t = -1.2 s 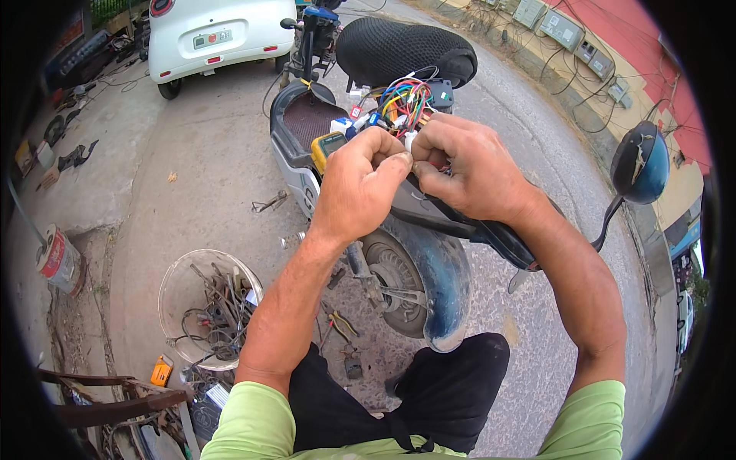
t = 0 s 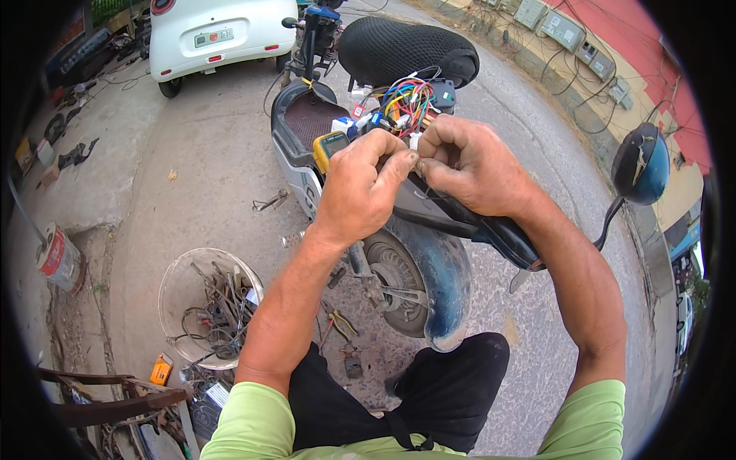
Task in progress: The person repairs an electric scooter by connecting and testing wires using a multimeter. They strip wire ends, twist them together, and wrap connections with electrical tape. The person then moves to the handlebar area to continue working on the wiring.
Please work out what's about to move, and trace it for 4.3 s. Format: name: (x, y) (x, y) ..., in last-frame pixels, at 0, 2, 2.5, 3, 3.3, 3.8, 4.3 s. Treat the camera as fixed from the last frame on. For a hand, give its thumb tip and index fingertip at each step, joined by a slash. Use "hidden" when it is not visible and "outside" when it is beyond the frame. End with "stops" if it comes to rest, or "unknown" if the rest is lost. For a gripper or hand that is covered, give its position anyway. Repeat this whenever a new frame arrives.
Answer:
white plastic connector with coloured wires: (414, 143) (414, 149) (412, 148) (412, 144) (421, 132) (424, 126) (421, 131)
left hand: (412, 157)/(399, 161) (403, 163)/(400, 154) (407, 164)/(399, 163) (408, 155)/(396, 172) (410, 149)/(401, 156) (413, 167)/(405, 164) (411, 163)/(411, 140)
right hand: (428, 170)/(435, 162) (427, 175)/(433, 169) (427, 175)/(433, 170) (426, 176)/(431, 171) (435, 159)/(433, 156) (437, 147)/(432, 147) (433, 158)/(432, 157)

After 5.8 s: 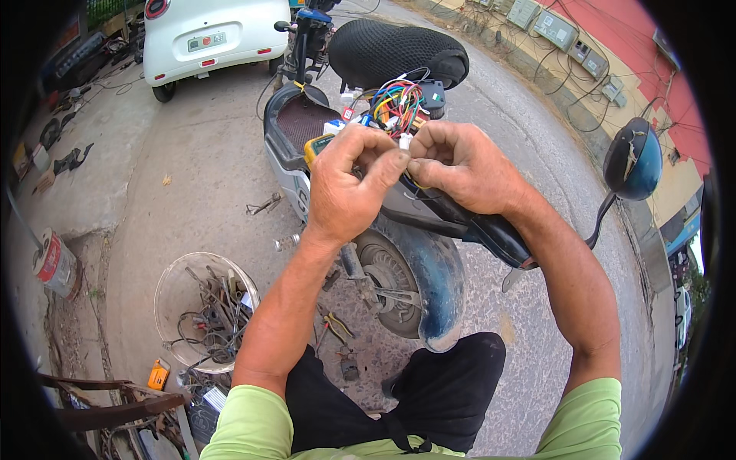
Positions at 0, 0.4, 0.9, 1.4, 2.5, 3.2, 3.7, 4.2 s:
white plastic connector with coloured wires: (405, 141) (404, 144) (406, 142) (414, 130) stops
left hand: (402, 154)/(391, 160) (398, 158)/(389, 156) (381, 134)/(388, 162) (405, 153)/(409, 152) (420, 157)/(411, 153) (412, 152)/(412, 143) (411, 154)/(409, 141) (409, 153)/(407, 146)
right hand: (414, 174)/(419, 168) (412, 174)/(417, 169) (416, 172)/(419, 167) (426, 158)/(420, 156) (422, 144)/(428, 154) (418, 163)/(425, 155) (427, 166)/(433, 154) (431, 165)/(436, 151)

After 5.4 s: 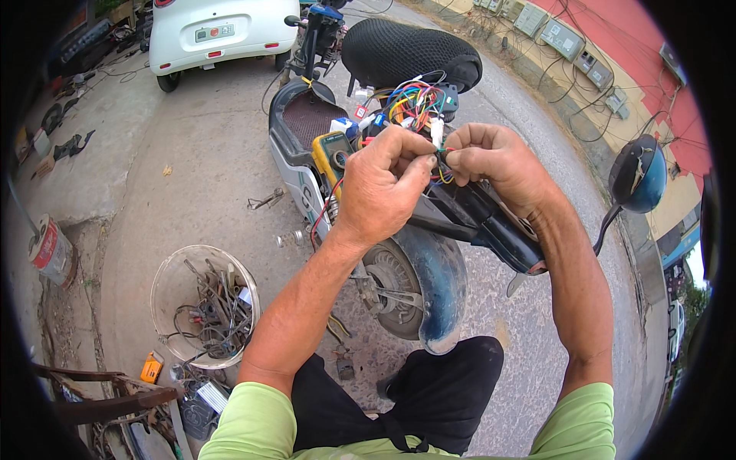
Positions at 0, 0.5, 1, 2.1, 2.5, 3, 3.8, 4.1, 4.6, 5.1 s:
white plastic connector with coloured wires: (437, 130) (443, 126) (432, 135) (419, 131) (423, 128) (431, 127) (427, 122) (427, 123) (433, 127) (435, 122)
left hand: (427, 158)/(427, 151) (437, 162)/(450, 138) (425, 165)/(438, 154) (426, 158)/(423, 152) (428, 158)/(428, 146) (430, 157)/(433, 139) (420, 153)/(428, 137) (419, 155)/(426, 139) (414, 156)/(421, 139) (414, 153)/(416, 137)
right hand: (453, 161)/(447, 156) (444, 158)/(448, 163) (448, 172)/(452, 164) (449, 166)/(447, 162) (446, 159)/(442, 157) (448, 161)/(445, 152) (443, 156)/(448, 142) (441, 160)/(449, 148) (441, 149)/(445, 155) (441, 153)/(445, 157)

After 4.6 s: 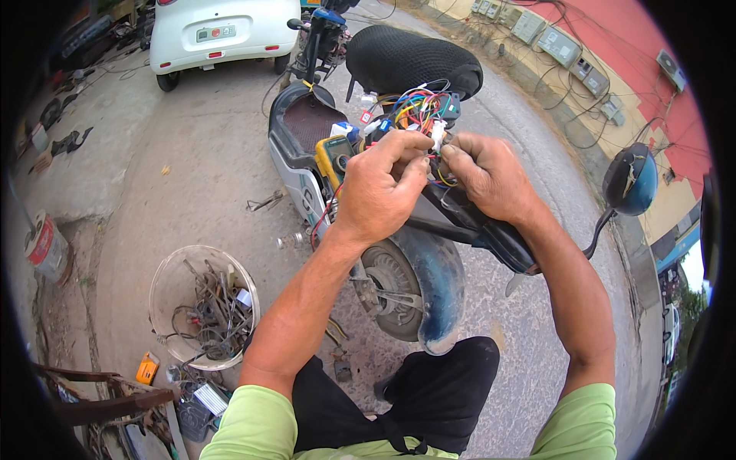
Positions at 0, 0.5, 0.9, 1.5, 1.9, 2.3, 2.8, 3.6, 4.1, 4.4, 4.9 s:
white plastic connector with coloured wires: (438, 133) (440, 129) (440, 132) (438, 132) (445, 118) (444, 121) (442, 123) (437, 113) (436, 117) stops
roll of black electrical tape: (342, 163) (342, 163) (342, 163) (342, 163) (342, 163) (342, 162) (337, 148) (408, 168) (416, 171) (414, 175) (411, 169)
left hand: (420, 160)/(426, 144) (419, 157)/(421, 143) (426, 157)/(426, 149) (424, 154)/(423, 152) (330, 118)/(330, 116) (341, 178)/(340, 159) (341, 164)/(337, 154) (416, 190)/(409, 178) (419, 192)/(413, 185) (417, 190)/(410, 192) (406, 171)/(400, 182)
right hand: (445, 154)/(448, 161) (445, 158)/(449, 162) (447, 153)/(448, 172) (449, 146)/(444, 169) (451, 136)/(454, 152) (453, 141)/(449, 156) (450, 141)/(450, 158) (450, 155)/(436, 142) (444, 163)/(436, 145) (445, 166)/(435, 145) (451, 152)/(434, 143)

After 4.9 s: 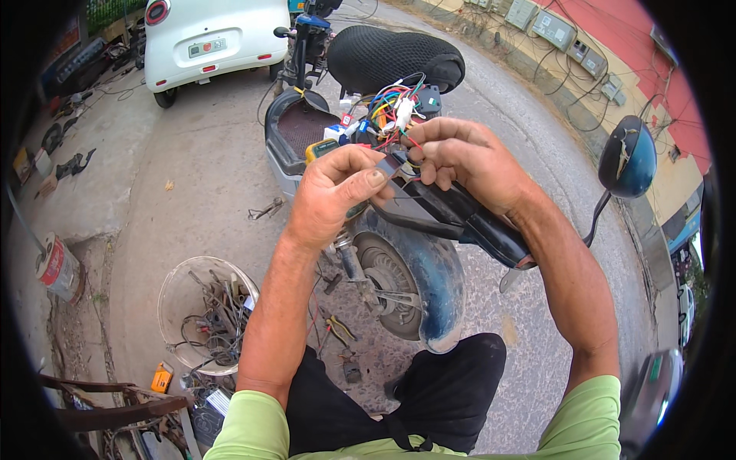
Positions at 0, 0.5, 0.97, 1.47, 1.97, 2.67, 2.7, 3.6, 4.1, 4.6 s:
white plastic connector with coloured wires: (404, 114) (403, 127) (399, 128) (408, 126) (405, 129) (401, 125) (401, 125) (397, 130) stops
roll of black electrical tape: (384, 169) (388, 174) (395, 182) (392, 172) (393, 172) (389, 178) stops
left hand: (378, 172)/(376, 183) (386, 182)/(381, 183) (383, 195)/(386, 193) (386, 185)/(391, 186) (381, 184)/(390, 183) (382, 191)/(388, 184) (382, 191)/(387, 185) (384, 191)/(387, 187) (384, 191)/(387, 184) (391, 184)/(393, 162)
right hand: (425, 148)/(410, 140) (421, 153)/(410, 153) (418, 157)/(412, 154) (422, 151)/(412, 150) (419, 157)/(410, 152) (420, 170)/(408, 146) (420, 170)/(408, 145) (420, 181)/(413, 171) (422, 177)/(418, 175) (417, 180)/(426, 180)

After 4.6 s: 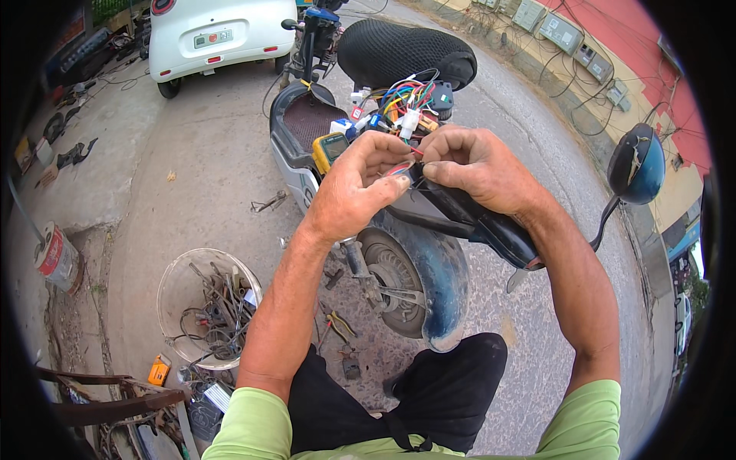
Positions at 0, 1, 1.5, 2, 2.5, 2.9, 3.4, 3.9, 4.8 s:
roll of black electrical tape: (399, 172) (383, 188) (408, 187) (411, 188) (400, 194) (392, 198) (393, 192) (396, 185) (402, 175)
left hand: (404, 180)/(405, 157) (369, 133)/(406, 156) (393, 138)/(418, 154) (409, 138)/(417, 163) (416, 181)/(413, 171) (408, 175)/(414, 172) (400, 162)/(407, 158) (401, 159)/(410, 157) (406, 148)/(412, 149)
right hand: (430, 176)/(438, 177) (432, 169)/(428, 167) (418, 187)/(419, 183) (419, 190)/(420, 185) (431, 178)/(433, 176) (430, 175)/(434, 171) (431, 161)/(427, 160) (432, 152)/(431, 153) (427, 162)/(426, 167)

